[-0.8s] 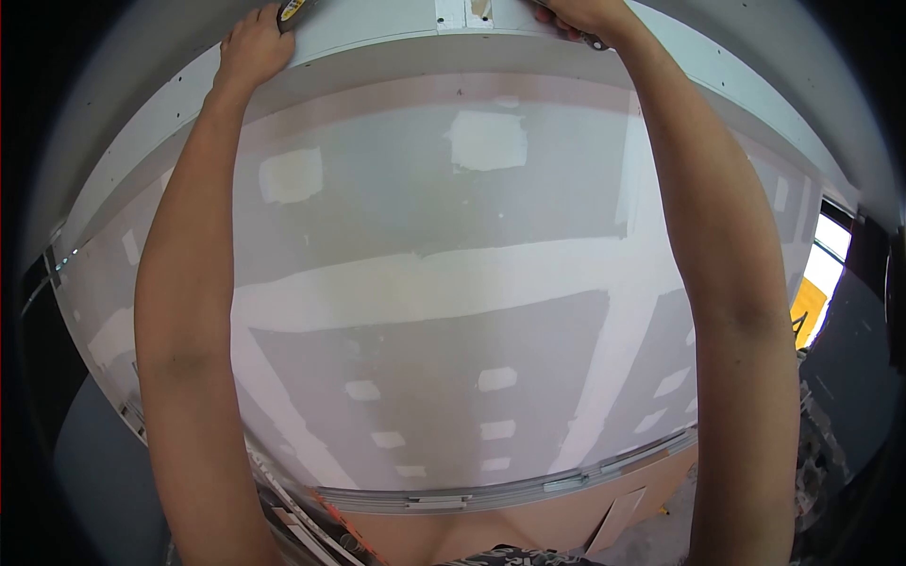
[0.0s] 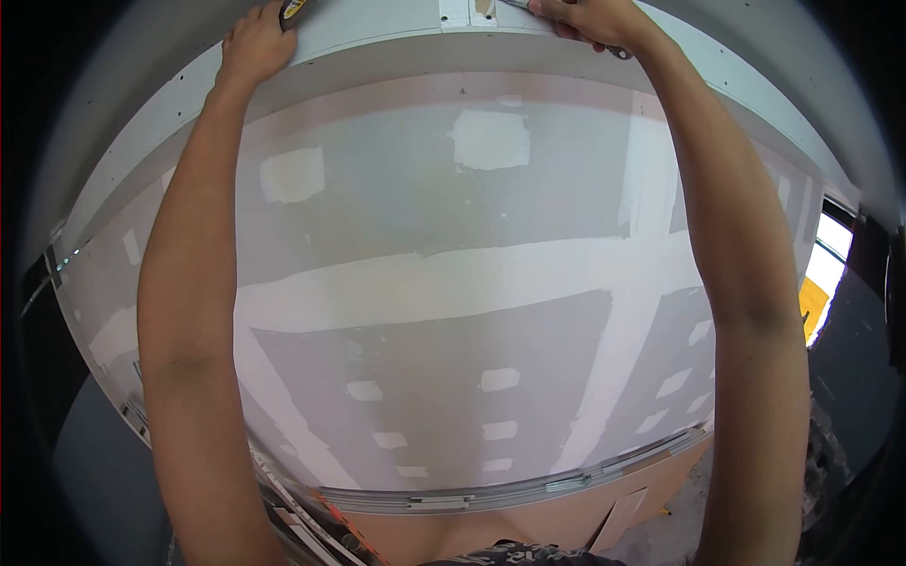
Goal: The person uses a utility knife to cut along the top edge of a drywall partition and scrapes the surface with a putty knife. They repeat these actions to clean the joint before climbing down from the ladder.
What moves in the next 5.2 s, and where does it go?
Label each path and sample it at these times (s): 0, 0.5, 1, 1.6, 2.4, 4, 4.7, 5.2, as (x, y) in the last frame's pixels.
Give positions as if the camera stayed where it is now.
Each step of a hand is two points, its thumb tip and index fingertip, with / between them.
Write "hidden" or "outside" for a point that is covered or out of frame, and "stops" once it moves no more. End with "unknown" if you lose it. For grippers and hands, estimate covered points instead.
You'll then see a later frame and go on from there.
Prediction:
gray utility knife: (563, 23) (574, 27) (567, 44) (569, 32) (555, 30) (603, 33) (553, 23) (557, 3)
right hand: (542, 2)/outside outside outside outside (536, 16)/(533, 3) outside (531, 16)/(527, 5) (539, 6)/outside

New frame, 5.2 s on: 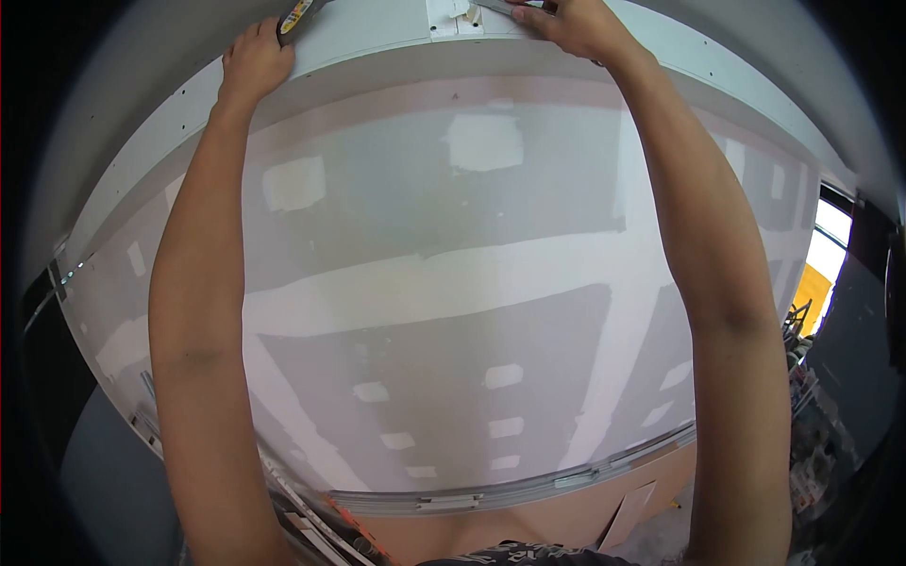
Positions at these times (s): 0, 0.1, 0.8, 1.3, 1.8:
putty knife with black and yellow handle: (297, 14) (295, 16) (297, 14) (292, 17) (283, 28)
gray utility knife: (535, 7) (535, 9) (531, 35) (530, 21) (531, 38)
right hand: (518, 12)/(518, 0) (518, 15)/(518, 7) (524, 41)/(521, 31) (509, 17)/(508, 8) (510, 35)/(509, 25)

